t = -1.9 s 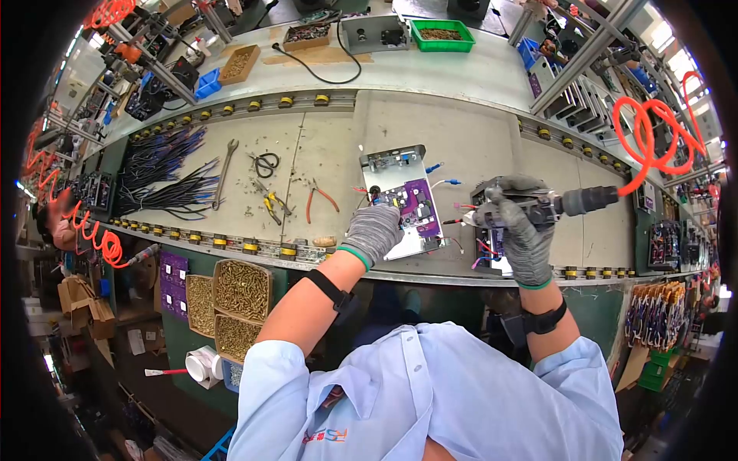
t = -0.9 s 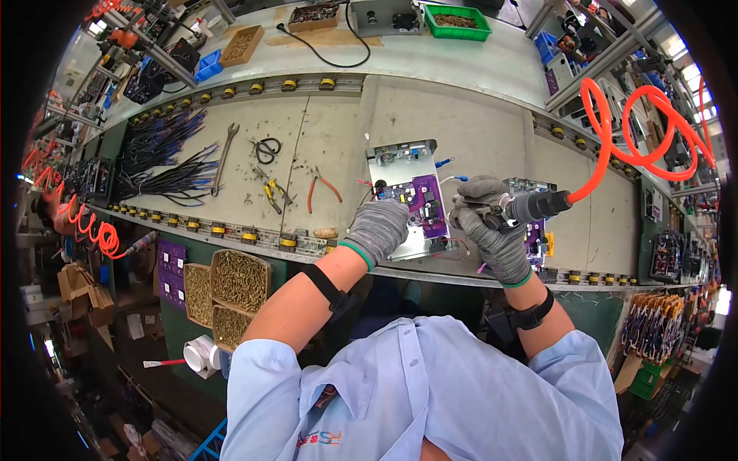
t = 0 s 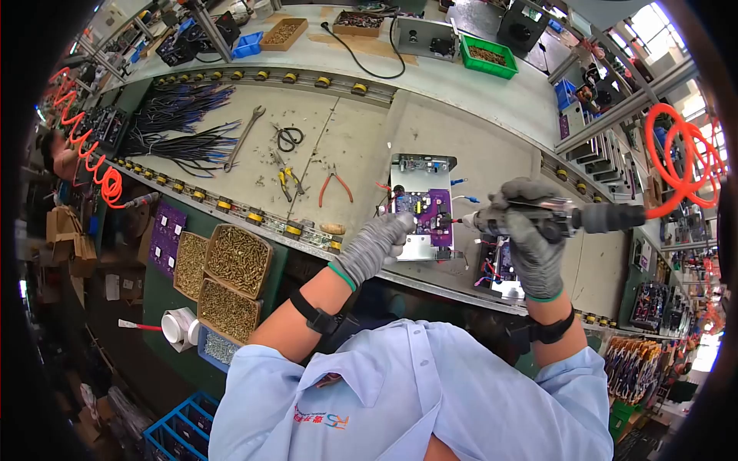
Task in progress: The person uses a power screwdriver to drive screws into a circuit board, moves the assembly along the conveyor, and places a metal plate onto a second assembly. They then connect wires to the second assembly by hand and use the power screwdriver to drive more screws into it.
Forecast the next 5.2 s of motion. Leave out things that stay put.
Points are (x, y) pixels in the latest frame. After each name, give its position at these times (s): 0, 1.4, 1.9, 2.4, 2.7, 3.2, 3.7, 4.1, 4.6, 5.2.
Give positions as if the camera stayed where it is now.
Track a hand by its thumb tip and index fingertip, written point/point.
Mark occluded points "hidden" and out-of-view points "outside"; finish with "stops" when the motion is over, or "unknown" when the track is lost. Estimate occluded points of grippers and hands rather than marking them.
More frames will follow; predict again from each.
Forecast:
pneumatic screwdriver: (544, 219) (560, 233) (552, 222) (505, 206) (482, 203) (478, 205) (470, 212) (475, 199) (538, 217) (551, 223)
left hand: (417, 223)/(412, 233) (417, 222)/(424, 233) (418, 218)/(424, 237) (385, 209)/(383, 218) (394, 208)/(385, 216) (397, 208)/(390, 220) (364, 215)/(380, 221) (383, 229)/(390, 234) (393, 236)/(399, 239) (406, 220)/(416, 230)
right hand: (511, 219)/(520, 187) (528, 239)/(540, 197) (541, 213)/(545, 185) (475, 205)/(481, 185) (439, 216)/(443, 192) (436, 216)/(441, 194) (431, 223)/(431, 201) (440, 217)/(444, 195) (495, 222)/(500, 184) (522, 228)/(524, 186)

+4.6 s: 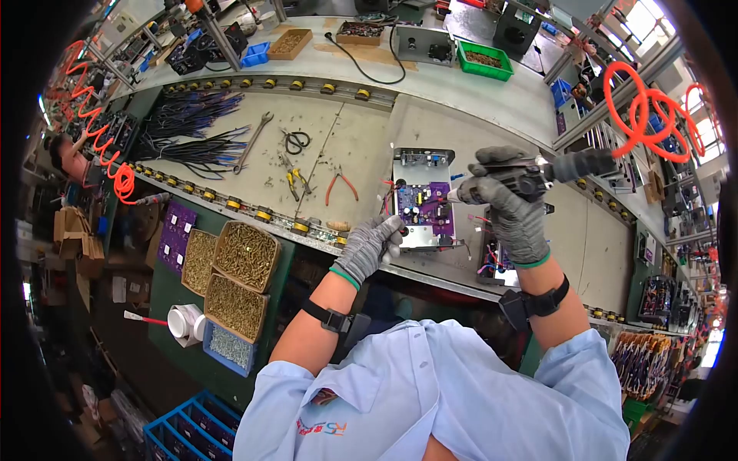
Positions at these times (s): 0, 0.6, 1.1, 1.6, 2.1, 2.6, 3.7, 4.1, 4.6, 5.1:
pneumatic screwdriver: (525, 181) (537, 184) (537, 176) (513, 162) (485, 153) (519, 150) (514, 173) (493, 176) (538, 169) (628, 242)
left hand: (395, 221)/(401, 225) (407, 204)/(417, 215) (416, 191)/(425, 205) (402, 209)/(408, 213) (409, 206)/(416, 217) (401, 192)/(408, 202) (401, 203)/(411, 207) (399, 199)/(415, 192) (421, 190)/(428, 194) (496, 216)/(500, 225)
right hand: (484, 186)/(487, 155) (509, 188)/(509, 155) (502, 177)/(504, 150) (481, 161)/(487, 146) (454, 161)/(458, 145) (484, 154)/(486, 130) (480, 171)/(489, 155) (452, 181)/(458, 163) (498, 167)/(510, 148) (620, 240)/(626, 218)

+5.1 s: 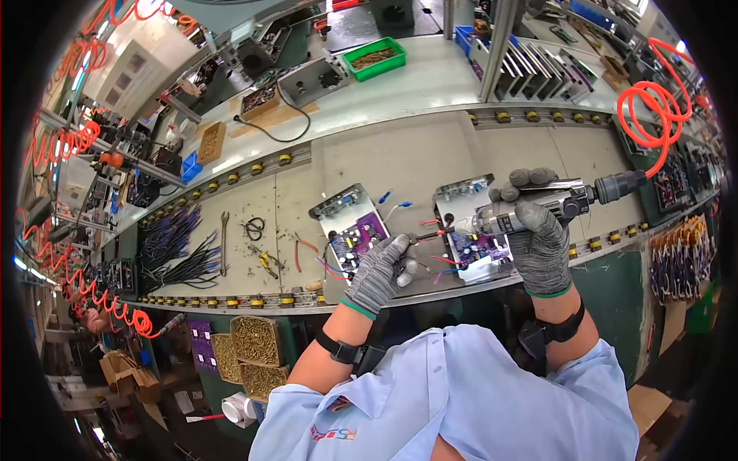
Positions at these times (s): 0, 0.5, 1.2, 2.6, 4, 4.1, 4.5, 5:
pneumatic screwdriver: (548, 205) (615, 237) (632, 228) (594, 238) (546, 222) (556, 223) (569, 229) (586, 228)
left hand: (402, 237)/(412, 243) (475, 236)/(479, 250) (502, 224)/(506, 241) (480, 264)/(468, 247) (473, 260)/(462, 243) (483, 252)/(464, 238) (442, 223)/(468, 237) (463, 244)/(470, 249)
right hand: (528, 213)/(534, 173) (589, 243)/(593, 209) (613, 236)/(616, 204) (565, 236)/(571, 215) (514, 236)/(518, 215) (522, 236)/(528, 211) (530, 245)/(531, 213) (547, 235)/(550, 204)

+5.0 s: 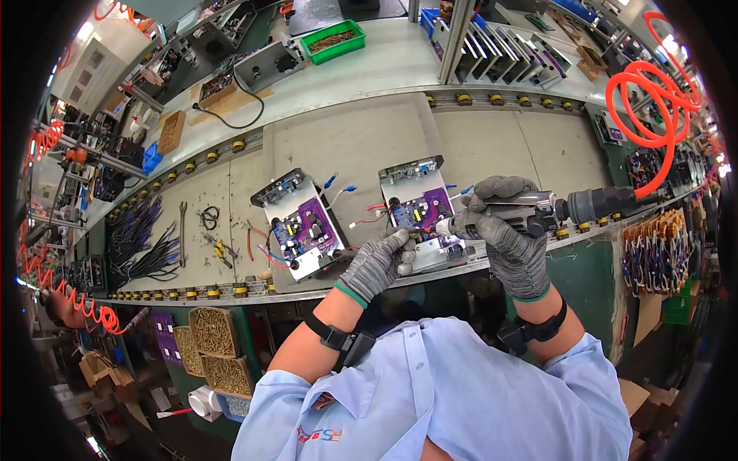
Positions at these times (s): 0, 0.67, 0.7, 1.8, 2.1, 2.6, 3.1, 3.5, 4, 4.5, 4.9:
pneumatic screwdriver: (536, 214) (563, 224) (565, 224) (520, 203) (488, 206) (469, 209) (463, 208) (518, 223) (555, 209) (517, 166) (485, 161)
left hand: (403, 231)/(411, 236) (419, 227)/(422, 242) (419, 227)/(423, 243) (384, 246)/(394, 250) (387, 252)/(396, 256) (390, 251)/(400, 260) (393, 249)/(399, 255) (392, 238)/(402, 252) (416, 211)/(425, 230) (403, 237)/(410, 222) (408, 224)/(415, 228)
right hand: (486, 222)/(491, 186) (517, 236)/(519, 197) (520, 237)/(521, 197) (479, 209)/(486, 185) (442, 219)/(448, 196) (429, 222)/(433, 202) (426, 227)/(426, 205) (458, 238)/(464, 203) (517, 216)/(523, 175) (479, 167)/(487, 148) (445, 177)/(450, 154)

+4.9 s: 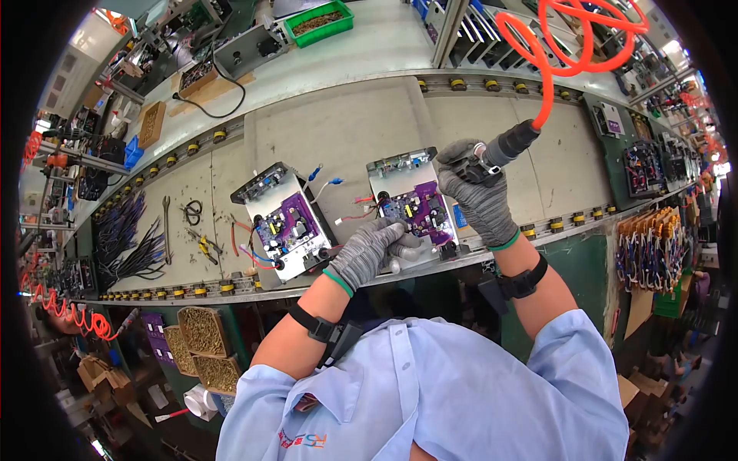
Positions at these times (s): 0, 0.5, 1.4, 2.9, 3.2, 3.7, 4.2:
pneumatic screwdriver: (487, 160) (505, 161) (555, 213) (468, 203) (461, 201) (580, 221) (536, 249)
metal chassis with purple circuit board: (283, 222) (283, 222) (283, 222) (283, 222) (283, 222) (187, 265) (108, 304)
metal chassis with purple circuit board: (413, 207) (413, 207) (413, 207) (413, 207) (413, 207) (291, 237) (154, 288)
grey conveyor pallet: (340, 176) (340, 176) (340, 176) (339, 183) (324, 185) (250, 216) (148, 247)
left hand: (399, 224)/(407, 227) (393, 223)/(396, 219) (397, 202)/(410, 219) (486, 255)/(483, 248) (485, 250)/(484, 243) (382, 231)/(377, 230) (320, 353)/(329, 356)
right hand: (441, 176)/(448, 150) (453, 176)/(459, 149) (504, 230)/(521, 186) (427, 212)/(434, 187) (444, 209)/(454, 175) (564, 234)/(565, 209) (534, 251)/(532, 237)

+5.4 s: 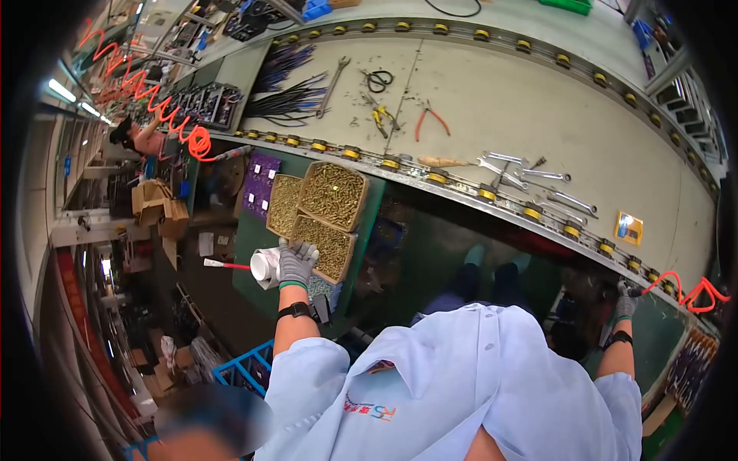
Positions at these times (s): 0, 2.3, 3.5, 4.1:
pneumatic screwdriver: (628, 292) (572, 268) hidden hidden
dark green conveyor pallet: hidden (690, 242) (535, 127) (535, 127)
black assembly with copper coil and heat sinks: hidden (720, 266) (545, 141) (473, 110)
black assembly with copper coil and heat sinks: hidden (695, 272) (593, 170) (593, 170)
metal plate with small purple board: hidden (699, 188) (487, 57) (487, 57)
left hand: (279, 238)/(298, 242) (531, 182)/(523, 173) (528, 125)/(519, 126) (462, 86)/(464, 89)
right hand: (620, 283)/(626, 279) (667, 259)/(681, 266) (530, 200)/(527, 191) (475, 160)/(463, 152)

